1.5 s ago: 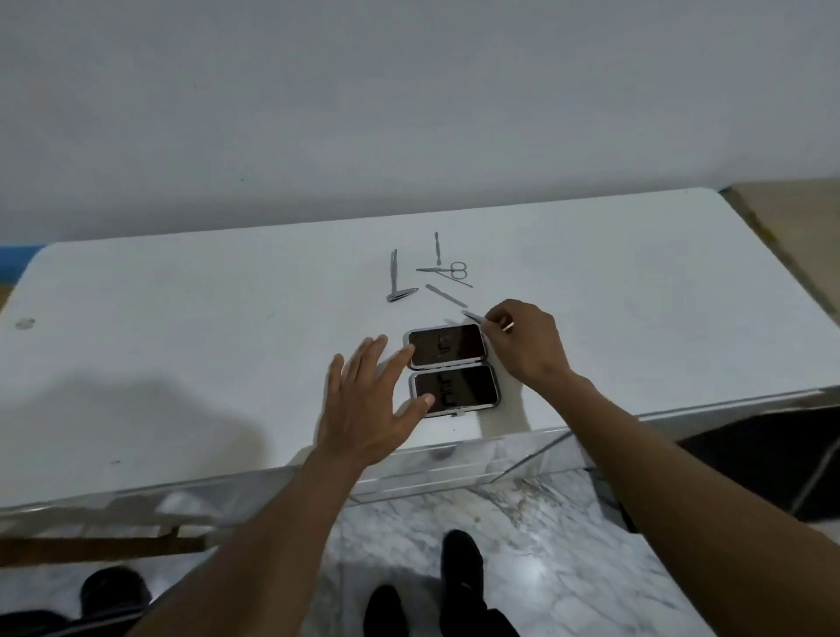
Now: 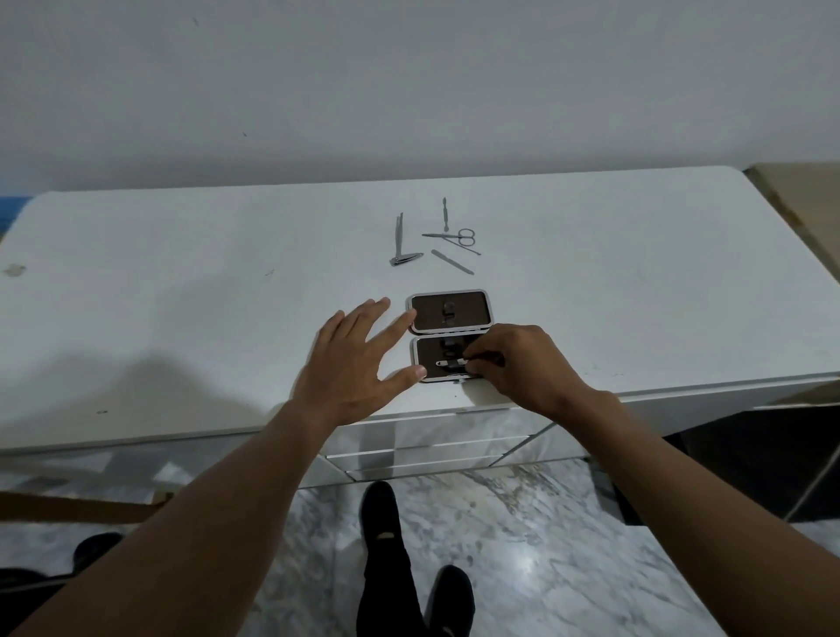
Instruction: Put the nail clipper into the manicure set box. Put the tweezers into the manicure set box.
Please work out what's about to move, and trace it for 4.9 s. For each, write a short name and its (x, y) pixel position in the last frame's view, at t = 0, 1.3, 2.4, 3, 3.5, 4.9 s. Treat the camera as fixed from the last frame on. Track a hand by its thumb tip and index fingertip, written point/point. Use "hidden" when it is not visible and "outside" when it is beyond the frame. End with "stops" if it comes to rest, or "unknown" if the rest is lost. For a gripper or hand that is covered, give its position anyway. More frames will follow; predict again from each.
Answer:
silver nail clipper: (407, 259) (399, 254) (470, 321) (476, 342) (473, 341) (447, 343)
right hand: (468, 360)/(463, 353) (409, 252)/(400, 253) (473, 324)/(469, 322) (496, 339)/(484, 336) (491, 340)/(482, 336) (464, 340)/(457, 338)

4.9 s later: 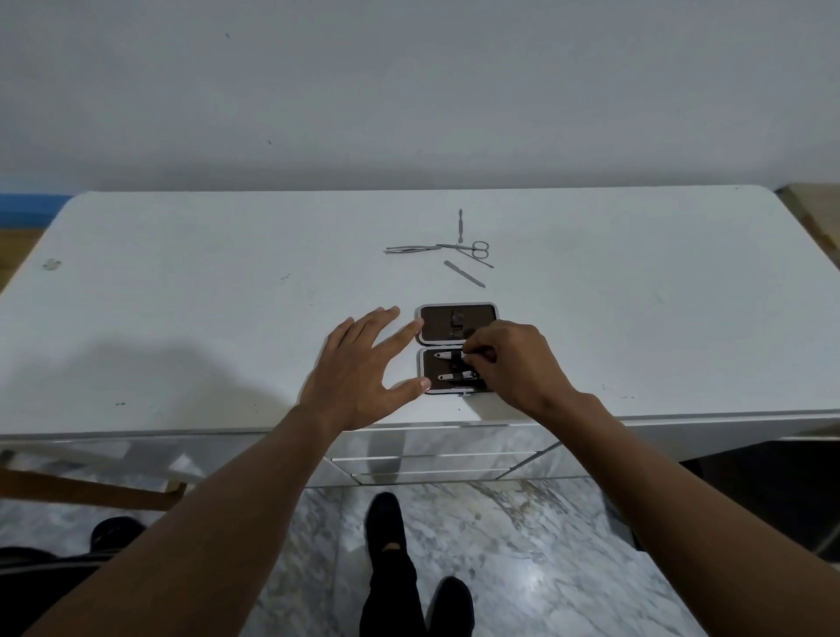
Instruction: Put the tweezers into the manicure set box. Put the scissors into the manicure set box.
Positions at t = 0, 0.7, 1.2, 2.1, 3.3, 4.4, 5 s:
small metal scissors: (466, 248) (466, 248) (471, 245) (476, 257) (495, 364) (464, 365) (464, 365)
right hand: (470, 353)/(464, 351) (467, 343)/(464, 345) (494, 241)/(485, 246) (494, 256)/(499, 258) (513, 355)/(520, 354) (486, 358)/(488, 357) (486, 355)/(481, 359)

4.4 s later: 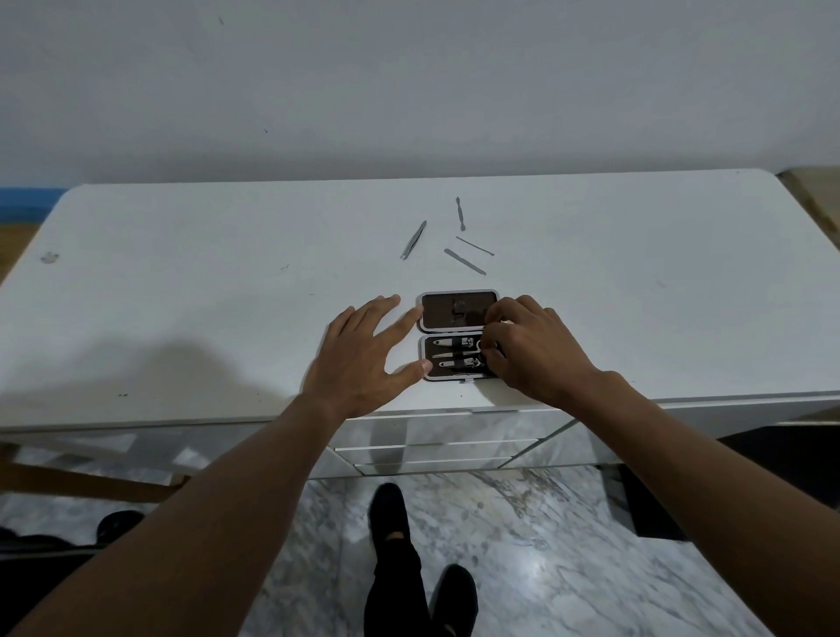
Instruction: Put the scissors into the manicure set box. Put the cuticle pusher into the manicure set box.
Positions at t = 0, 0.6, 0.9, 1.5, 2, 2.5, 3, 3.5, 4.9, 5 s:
metal tweezers: (413, 240) (413, 240) (413, 240) (413, 240) (408, 231) (421, 242) (481, 291) (497, 308) (456, 311) (455, 311)
right hand: (488, 345)/(490, 344) (487, 342)/(483, 345) (486, 344)/(484, 347) (444, 260)/(442, 262) (408, 242)/(416, 251) (441, 240)/(431, 247) (506, 289)/(490, 291) (528, 305)/(513, 309) (489, 304)/(473, 307) (488, 302)/(470, 304)

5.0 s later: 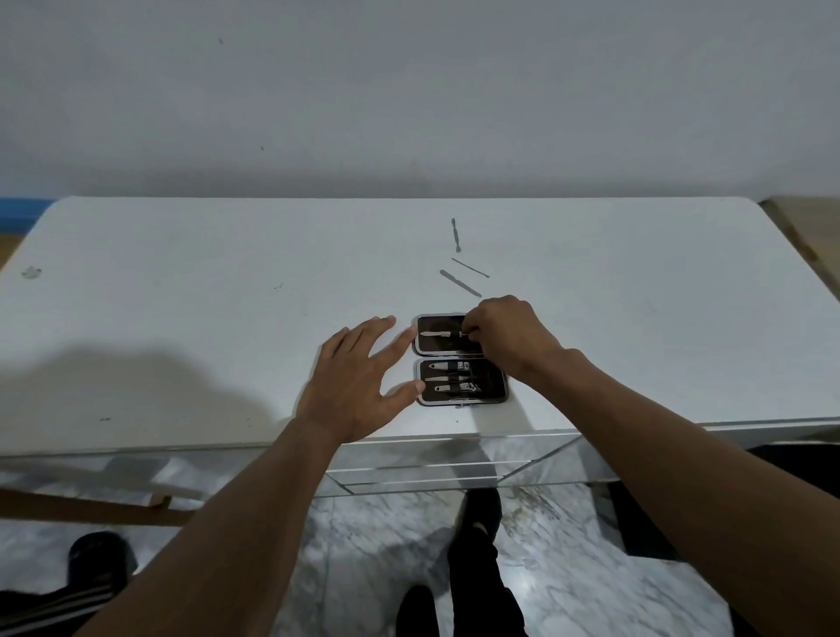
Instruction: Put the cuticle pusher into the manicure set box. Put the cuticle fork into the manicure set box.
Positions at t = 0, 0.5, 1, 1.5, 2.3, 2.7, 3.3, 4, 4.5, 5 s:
flat metal nail file: (461, 282) (461, 282) (452, 277) (464, 289) (464, 283) (473, 291) (485, 302) (480, 345) stops
right hand: (484, 326)/(465, 327) (475, 324)/(469, 332) (462, 280)/(466, 281) (452, 282)/(473, 274) (489, 284)/(469, 281) (480, 289)/(478, 292) (510, 302)/(503, 312) (518, 350)/(489, 345) (528, 346)/(489, 337) (513, 347)/(483, 344)

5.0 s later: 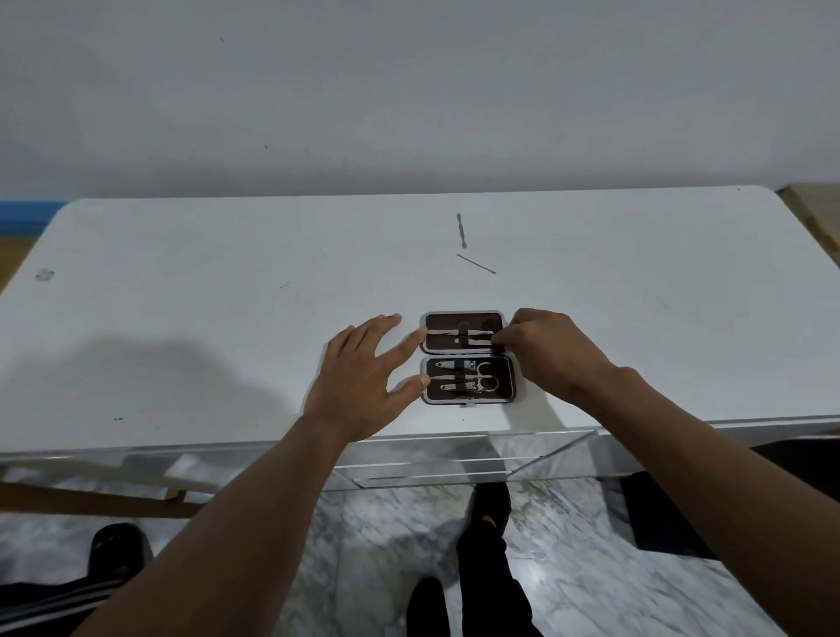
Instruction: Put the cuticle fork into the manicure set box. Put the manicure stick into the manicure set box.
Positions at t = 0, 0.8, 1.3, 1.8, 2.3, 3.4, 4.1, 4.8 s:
flat metal nail file: (488, 343) (479, 342) (464, 342) stops
double-ended metal cuticle pusher: (462, 230) (462, 230) (462, 230) (462, 230) (462, 230) hidden (471, 203) (494, 317)
right hand: (519, 345)/(490, 341) (522, 342)/(505, 343) (499, 332)/(486, 336) (490, 330)/(477, 336) (496, 317)/(489, 322) (465, 227)/(466, 219) (475, 209)/(466, 213) (509, 315)/(497, 315)

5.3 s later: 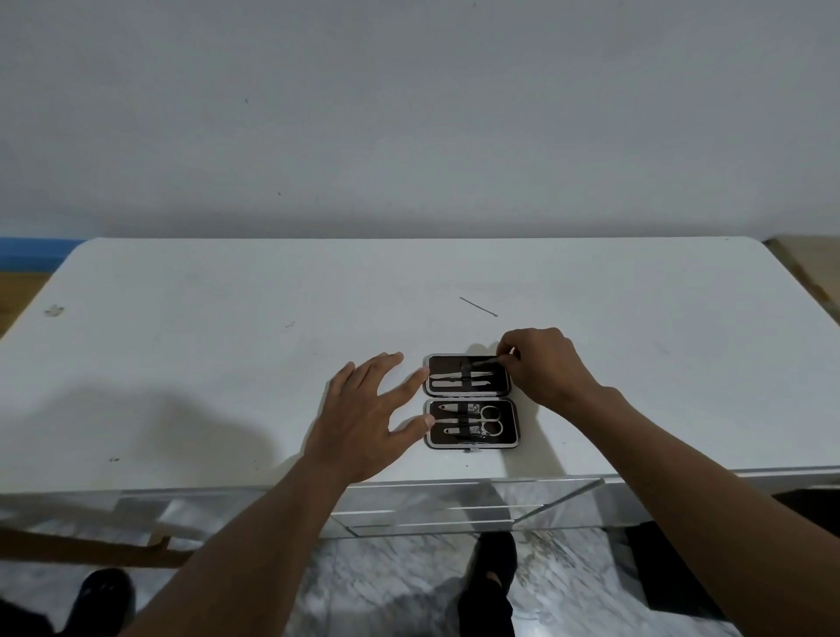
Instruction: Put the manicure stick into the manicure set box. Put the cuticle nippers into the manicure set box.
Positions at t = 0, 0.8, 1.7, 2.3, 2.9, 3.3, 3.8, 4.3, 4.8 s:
double-ended metal cuticle pusher: (490, 361) (478, 362) (462, 360) stops
thin metal manicure stick: (479, 306) (479, 306) (479, 306) (479, 306) (477, 300) (474, 306) (493, 327) (503, 362) (481, 368)
right hand: (508, 352)/(501, 358) (504, 364)/(495, 372) (494, 358)/(479, 361) (495, 332)/(494, 340) (494, 302)/(492, 300) (480, 313)/(492, 302) (501, 328)/(505, 326) (521, 356)/(510, 359) (503, 356)/(494, 366)

